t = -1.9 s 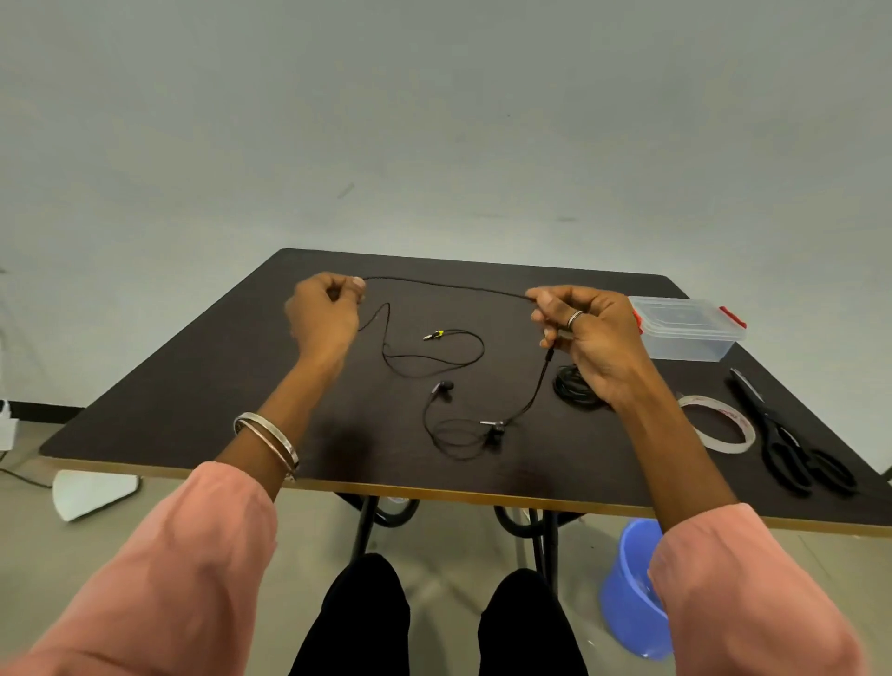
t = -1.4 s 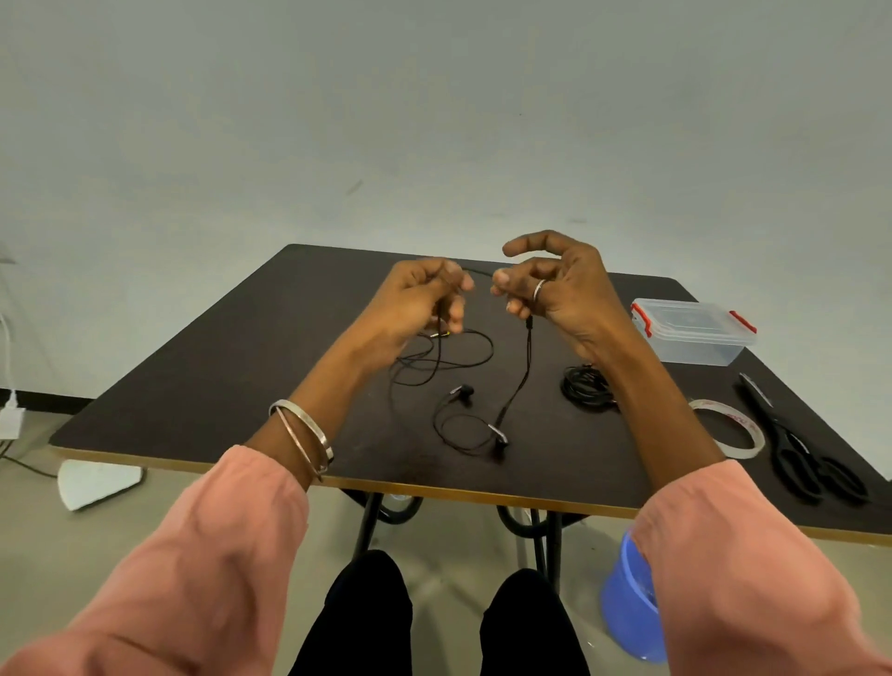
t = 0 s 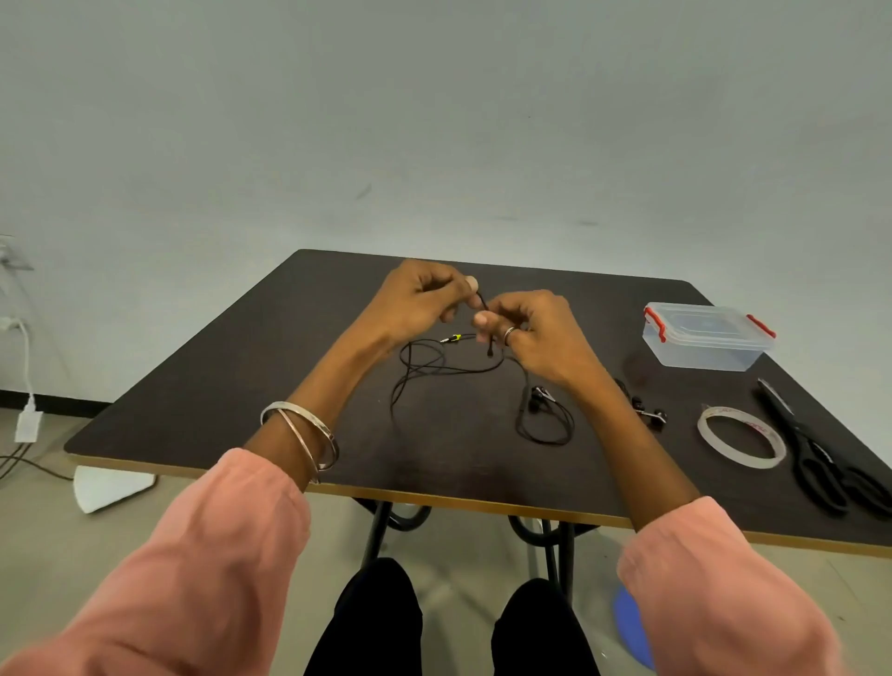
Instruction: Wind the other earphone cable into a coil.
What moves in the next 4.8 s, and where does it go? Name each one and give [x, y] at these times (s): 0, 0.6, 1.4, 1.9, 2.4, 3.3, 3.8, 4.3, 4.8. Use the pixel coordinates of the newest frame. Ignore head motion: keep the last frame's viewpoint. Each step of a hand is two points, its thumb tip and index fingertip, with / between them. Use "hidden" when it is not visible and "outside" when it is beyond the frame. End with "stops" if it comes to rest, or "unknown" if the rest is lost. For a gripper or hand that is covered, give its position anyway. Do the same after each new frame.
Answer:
black earphones with yellow-tagged plug: [485, 355] [489, 384] [484, 389] [494, 390] [483, 404] [494, 410] [493, 406] [481, 403] [485, 393]
left hand: [473, 276]/[478, 303] [447, 309]/[448, 328] [427, 309]/[431, 325] [418, 314]/[426, 333] [438, 322]/[441, 336] [425, 313]/[430, 335] [416, 320]/[423, 341] [428, 328]/[435, 351] [419, 357]/[435, 378]
right hand: [475, 317]/[476, 324] [481, 340]/[512, 303] [495, 355]/[534, 330] [527, 297]/[512, 304] [438, 368]/[462, 306] [490, 346]/[448, 281] [511, 354]/[477, 285] [442, 341]/[437, 336] [497, 307]/[493, 310]

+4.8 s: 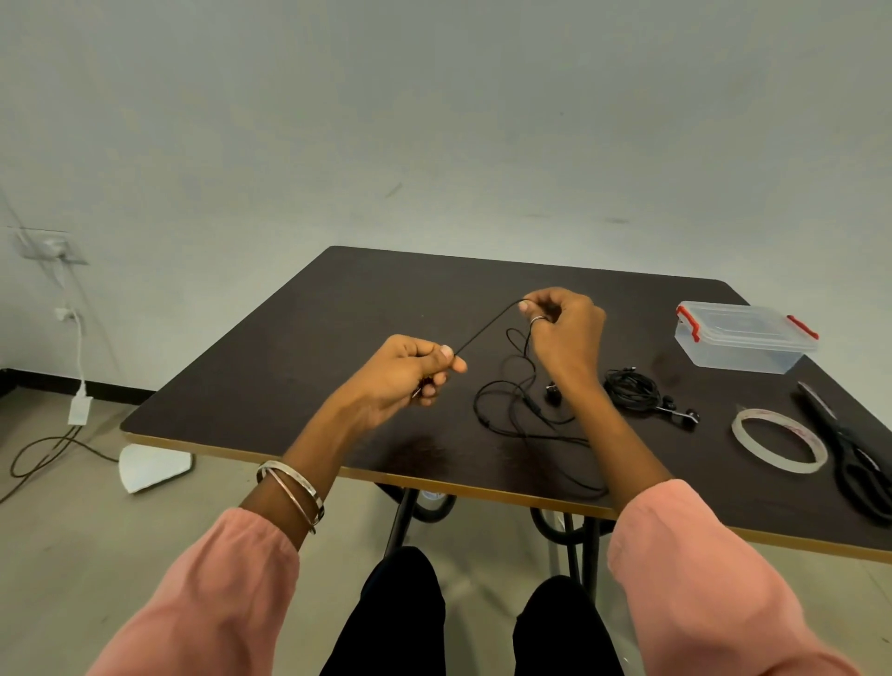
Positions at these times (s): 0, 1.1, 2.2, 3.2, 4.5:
black earphones with yellow-tagged plug: [513, 387] [490, 413] [503, 395] [524, 400] [517, 395]
left hand: [449, 350]/[464, 371] [450, 329]/[447, 303] [468, 325]/[477, 305] [497, 363]/[519, 340] [466, 347]/[472, 323]
right hand: [527, 303]/[522, 305] [463, 388]/[461, 382] [488, 352]/[477, 360] [498, 304]/[499, 299] [503, 323]/[490, 327]

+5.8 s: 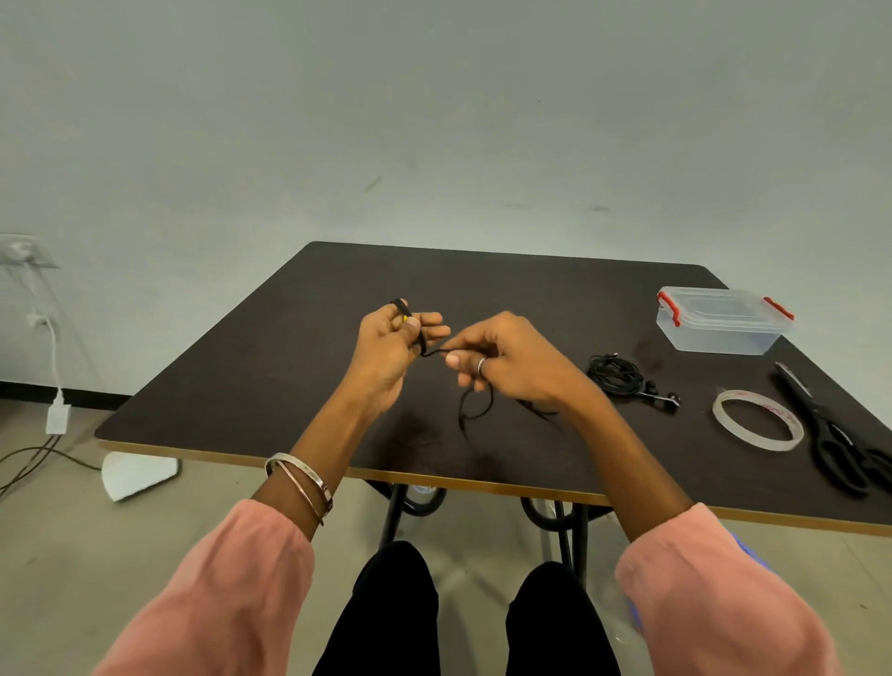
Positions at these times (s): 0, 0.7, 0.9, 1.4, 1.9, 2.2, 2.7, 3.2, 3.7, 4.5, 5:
black earphones with yellow-tagged plug: [460, 376] [478, 334] [469, 331] [430, 316] [441, 338] [467, 343] [459, 333] [425, 296] [446, 340] [471, 359] [471, 370]
left hand: [415, 318]/[427, 311] [463, 340]/[493, 331] [453, 319]/[486, 316] [421, 298]/[440, 284] [441, 330]/[455, 336] [459, 329]/[488, 336] [441, 310]/[478, 312] [410, 282]/[439, 271] [444, 326]/[465, 316] [461, 329]/[473, 345] [454, 341]/[471, 361]
right hand: [450, 354]/[440, 356] [504, 261]/[492, 260] [502, 281]/[491, 286] [444, 383]/[434, 376] [469, 340]/[454, 335] [484, 312]/[478, 302] [480, 298]/[479, 303] [464, 389]/[448, 386] [456, 354]/[445, 355] [492, 324]/[472, 324] [473, 361]/[472, 361]

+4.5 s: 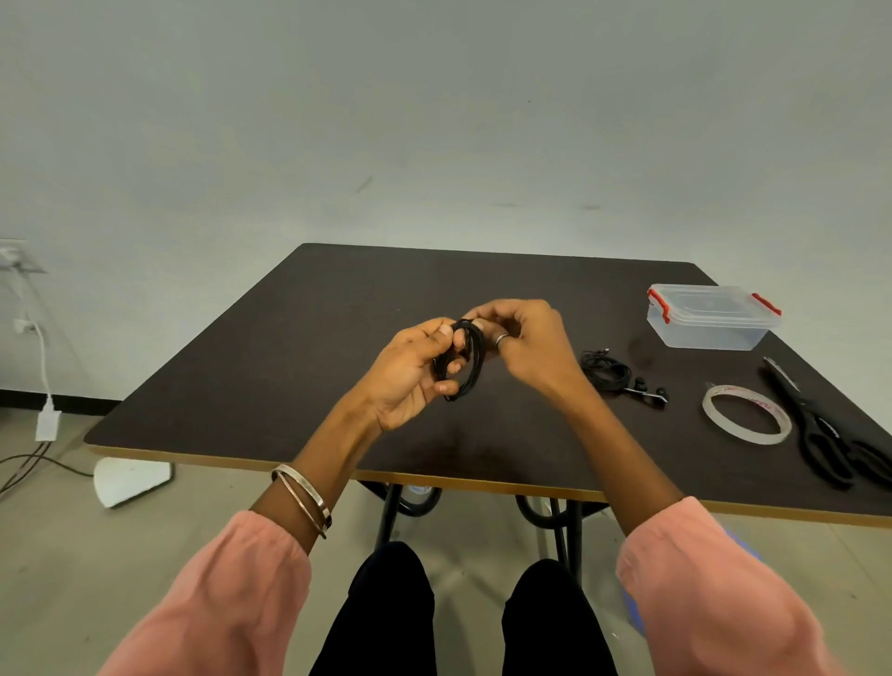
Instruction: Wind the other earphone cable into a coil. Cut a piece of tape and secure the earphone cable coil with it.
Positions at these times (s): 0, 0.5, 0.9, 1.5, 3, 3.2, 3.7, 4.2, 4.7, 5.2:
black earphones with yellow-tagged plug: [461, 358] [463, 370] [470, 370] [466, 370] [507, 387] stops
roll of clear tape: [747, 414] [747, 414] [747, 414] [747, 414] [747, 414] [747, 414] [747, 409] [716, 404] [690, 417] [686, 418]
left hand: [452, 329]/[464, 344] [446, 341]/[463, 361] [446, 346]/[458, 354] [439, 339]/[460, 351] [460, 341]/[461, 356] [488, 343]/[492, 341] [668, 415]/[675, 406] [663, 400]/[658, 373] [655, 403]/[655, 405] [644, 404]/[646, 407]
right hand: [483, 323]/[463, 324] [465, 361]/[464, 361] [479, 359]/[471, 348] [477, 375]/[477, 350] [545, 363]/[536, 364] [607, 367]/[602, 364] [720, 419]/[720, 404] [732, 442]/[718, 425] [708, 449]/[680, 413] [664, 434]/[668, 422]

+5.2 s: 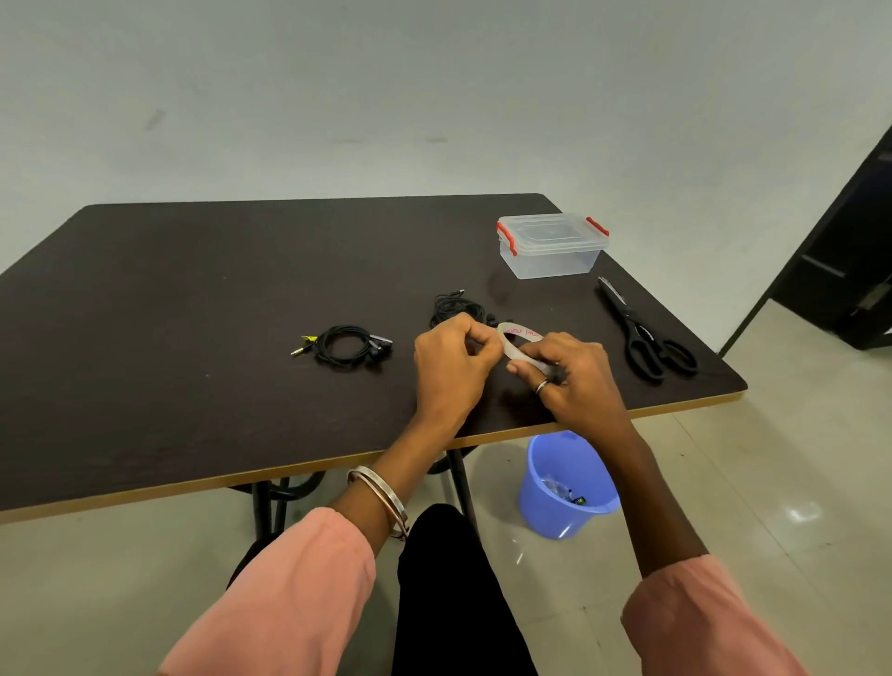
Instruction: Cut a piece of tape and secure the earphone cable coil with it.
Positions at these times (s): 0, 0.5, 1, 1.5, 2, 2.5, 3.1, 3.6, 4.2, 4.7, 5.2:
roll of clear tape: [525, 348] [546, 337] [547, 347] [579, 354] [576, 350] [504, 377] stops
black scissors: [644, 336] [644, 336] [644, 336] [644, 336] [644, 336] [636, 327] [640, 331] [636, 302] [567, 349] [541, 370] [516, 356]
left hand: [490, 341]/[492, 344] [506, 342]/[511, 330] [507, 353]/[511, 351] [488, 342]/[491, 339] [462, 328]/[471, 342] [476, 333]/[479, 337] [477, 332]/[482, 338] [476, 332]/[481, 336] [458, 331]/[465, 340] [411, 342]/[419, 348] [413, 343]/[419, 343]
right hand: [510, 367]/[515, 355] [540, 362]/[535, 347] [541, 372]/[537, 356] [597, 374]/[582, 362] [596, 371]/[582, 362] [646, 339]/[646, 328] [647, 348]/[664, 330] [653, 321]/[668, 310] [584, 410]/[631, 355] [585, 411]/[607, 361] [574, 358]/[563, 321]

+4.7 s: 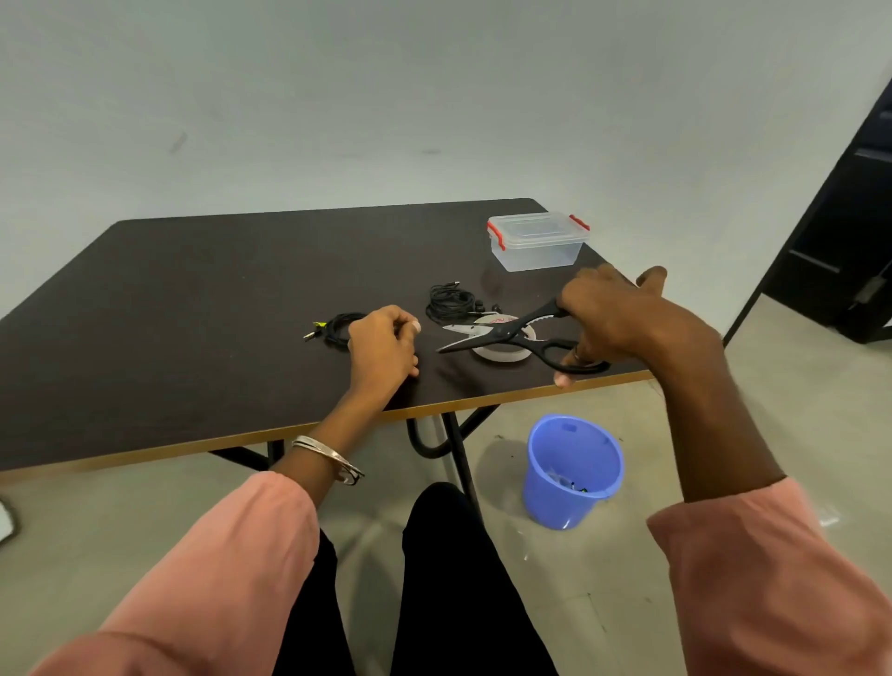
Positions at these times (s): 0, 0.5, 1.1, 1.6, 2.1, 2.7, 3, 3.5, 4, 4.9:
black scissors: [519, 334] [495, 322] [478, 312] [480, 306] [503, 299] [578, 314] stops
small piece of clear tape: hidden hidden hidden hidden [411, 326] [412, 308] [424, 295] [429, 282] [416, 276] [492, 260]
left hand: [408, 322]/[416, 327] [410, 323]/[416, 323] [411, 322]/[417, 322] [410, 322]/[416, 323] [400, 320]/[408, 322] [388, 319]/[410, 311] [400, 311]/[422, 296] [406, 296]/[428, 280] [405, 288]/[416, 266] [444, 316]/[447, 289]
right hand: [559, 370]/[575, 326] [546, 323]/[536, 293] [526, 278]/[513, 262] [537, 256]/[524, 262] [537, 320]/[552, 283] [577, 333]/[608, 336] [572, 342]/[601, 340] [455, 286]/[454, 303] [423, 274]/[418, 279] [499, 249]/[495, 250]

